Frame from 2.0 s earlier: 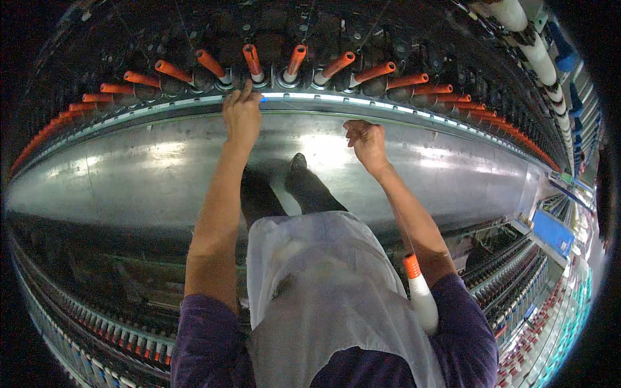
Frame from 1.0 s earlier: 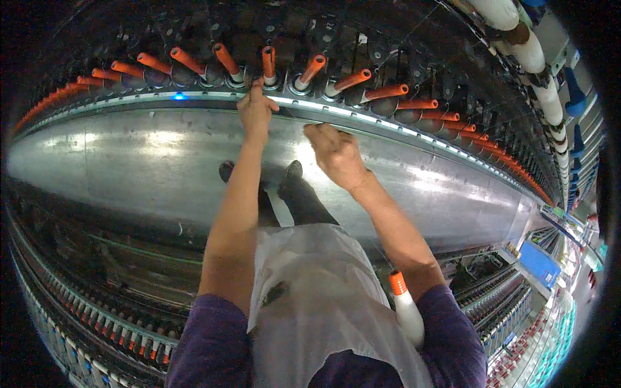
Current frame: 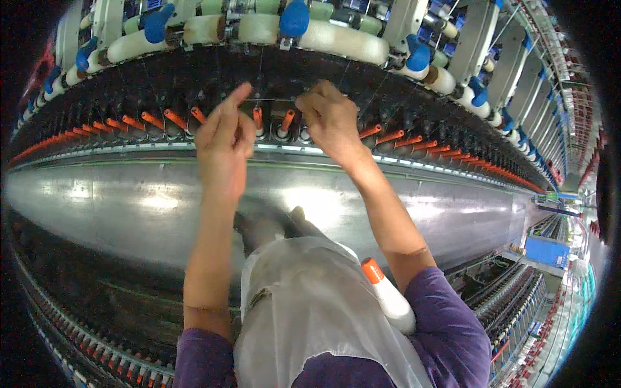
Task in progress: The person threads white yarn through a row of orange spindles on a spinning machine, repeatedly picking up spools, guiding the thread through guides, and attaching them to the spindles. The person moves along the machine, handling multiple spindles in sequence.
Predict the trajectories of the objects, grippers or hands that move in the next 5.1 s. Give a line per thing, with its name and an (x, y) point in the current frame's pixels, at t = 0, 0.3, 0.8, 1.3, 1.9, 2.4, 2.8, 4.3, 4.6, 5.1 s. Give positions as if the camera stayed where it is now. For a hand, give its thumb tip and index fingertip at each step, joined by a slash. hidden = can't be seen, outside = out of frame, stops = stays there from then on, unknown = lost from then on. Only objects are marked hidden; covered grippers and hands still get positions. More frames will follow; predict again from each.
left hand: (235, 109)/(252, 95) (298, 118)/(308, 127) (266, 154)/(279, 149) (235, 178)/(247, 172) (205, 163)/(213, 154) (207, 154)/(212, 148) (211, 151)/(215, 147) (213, 142)/(211, 144) (212, 143)/(211, 142) (208, 137)/(207, 137)
right hand: (299, 116)/(295, 110) (286, 126)/(282, 132) (319, 60)/(316, 61) (313, 69)/(320, 56) (264, 186)/(258, 180) (292, 165)/(288, 167) (295, 166)/(289, 167) (302, 162)/(299, 164) (298, 159)/(297, 160) (296, 159)/(290, 158)

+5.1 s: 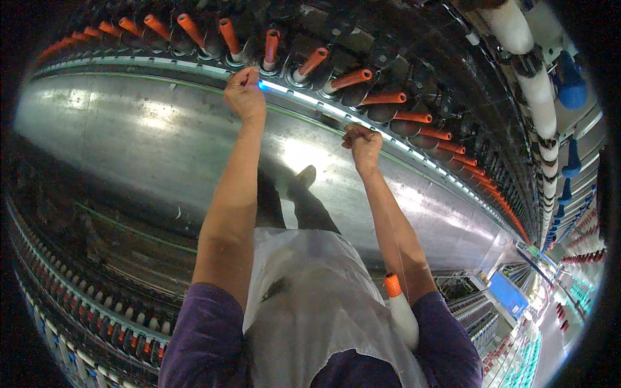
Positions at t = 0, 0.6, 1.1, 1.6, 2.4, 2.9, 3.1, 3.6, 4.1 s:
white clearer roller: hidden hidden hidden hidden hidden (226, 14) (241, 371) outside (238, 379)
left hand: (254, 70)/(253, 69) (264, 64)/(265, 65) (251, 87)/(257, 67) unknown
right hand: (351, 132)/(345, 128) (333, 147)/(330, 140) (261, 93)/(248, 63) (255, 88)/(255, 82) (320, 78)/(304, 71) (307, 57)/(308, 55) (318, 1)/outside outside (288, 80)/(288, 71)

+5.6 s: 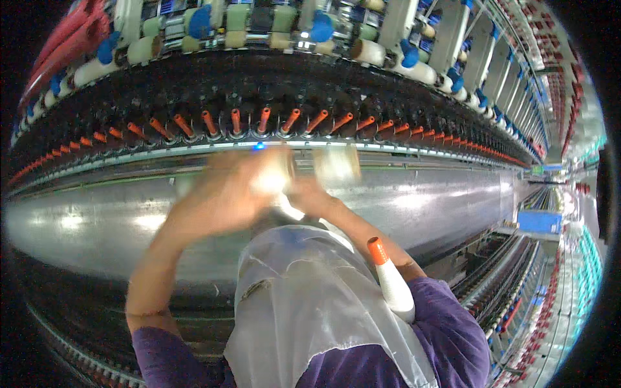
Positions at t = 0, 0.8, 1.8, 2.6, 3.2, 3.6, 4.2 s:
white clearer roller: (267, 175) (243, 23) hidden hidden hidden hidden hidden
left hand: (266, 198)/(288, 159) (242, 32)/(262, 5) (258, 154)/(264, 154) (261, 150)/(261, 149) (250, 139)/(248, 139) (258, 145)/(259, 144) (252, 140)/(250, 140)
right hand: (290, 199)/(292, 199) (325, 197)/(324, 198) (307, 184)/(301, 176) (334, 158)/(329, 157) (317, 151)/(315, 152) (328, 158)/(324, 158) (318, 152)/(316, 154)

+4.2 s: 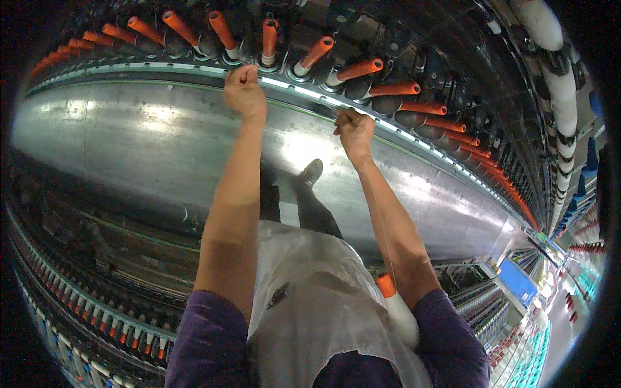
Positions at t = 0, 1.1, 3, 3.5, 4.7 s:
orange bobbin tube: (270, 41) (270, 41) (319, 190) (326, 213) (93, 141)
left hand: (255, 68)/(253, 68) (262, 80)/(281, 81) (332, 134)/(336, 121) (352, 165)/(358, 178) (94, 121)/(96, 123)
right hand: (339, 114)/(335, 114) (304, 160)/(298, 154) (332, 228)/(334, 221) (393, 139)/(394, 145) (273, 92)/(273, 93)

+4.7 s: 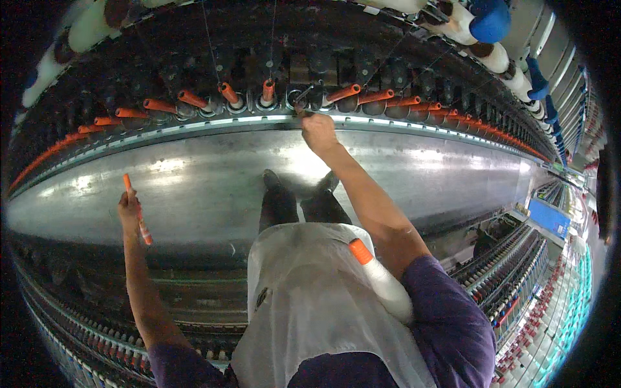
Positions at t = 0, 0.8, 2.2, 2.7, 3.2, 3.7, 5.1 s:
white clearer roller: hidden outside outside outside (344, 124) (222, 151) outside
orange bobbin tube: (137, 210) (304, 101) (307, 88) (304, 92) hidden hidden hidden
white yarn spool with orange tip: (381, 280) (381, 280) (381, 280) (381, 280) (381, 280) (381, 280) (440, 286)
left hand: (132, 191)/(134, 193) (305, 112)/(307, 96) (312, 86)/(306, 78) outside (341, 151)/(386, 126) (231, 175)/(271, 142) (479, 310)/(488, 295)
right hand: (303, 124)/(303, 125) (360, 140)/(348, 132) (528, 80)/(487, 44) (315, 122)/(310, 123) (328, 122)/(322, 118) (513, 22)/(511, 12) (380, 288)/(379, 284)

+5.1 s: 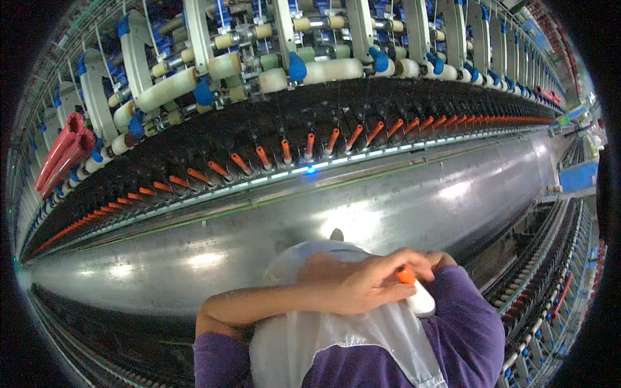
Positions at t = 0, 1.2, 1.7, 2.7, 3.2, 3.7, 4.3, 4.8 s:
orange bobbin tube: hidden hidden hidden hidden (240, 164) (217, 170) (249, 211) (257, 209)
white yarn spool with orange tip: (416, 293) (437, 291) stops
left hand: (409, 291)/(420, 271) outside (277, 36)/(282, 32) (282, 158)/(284, 149) (238, 175)/(231, 168) (208, 152)/(209, 147) (210, 178)/(227, 169) (214, 179)/(234, 166)
right hand: (314, 292)/(315, 290) (364, 276)/(363, 272) (366, 273)/(363, 271) (332, 216)/(329, 216) (322, 216)/(318, 220) (324, 215)/(324, 215) (278, 223)/(280, 228) (283, 220)/(287, 227)

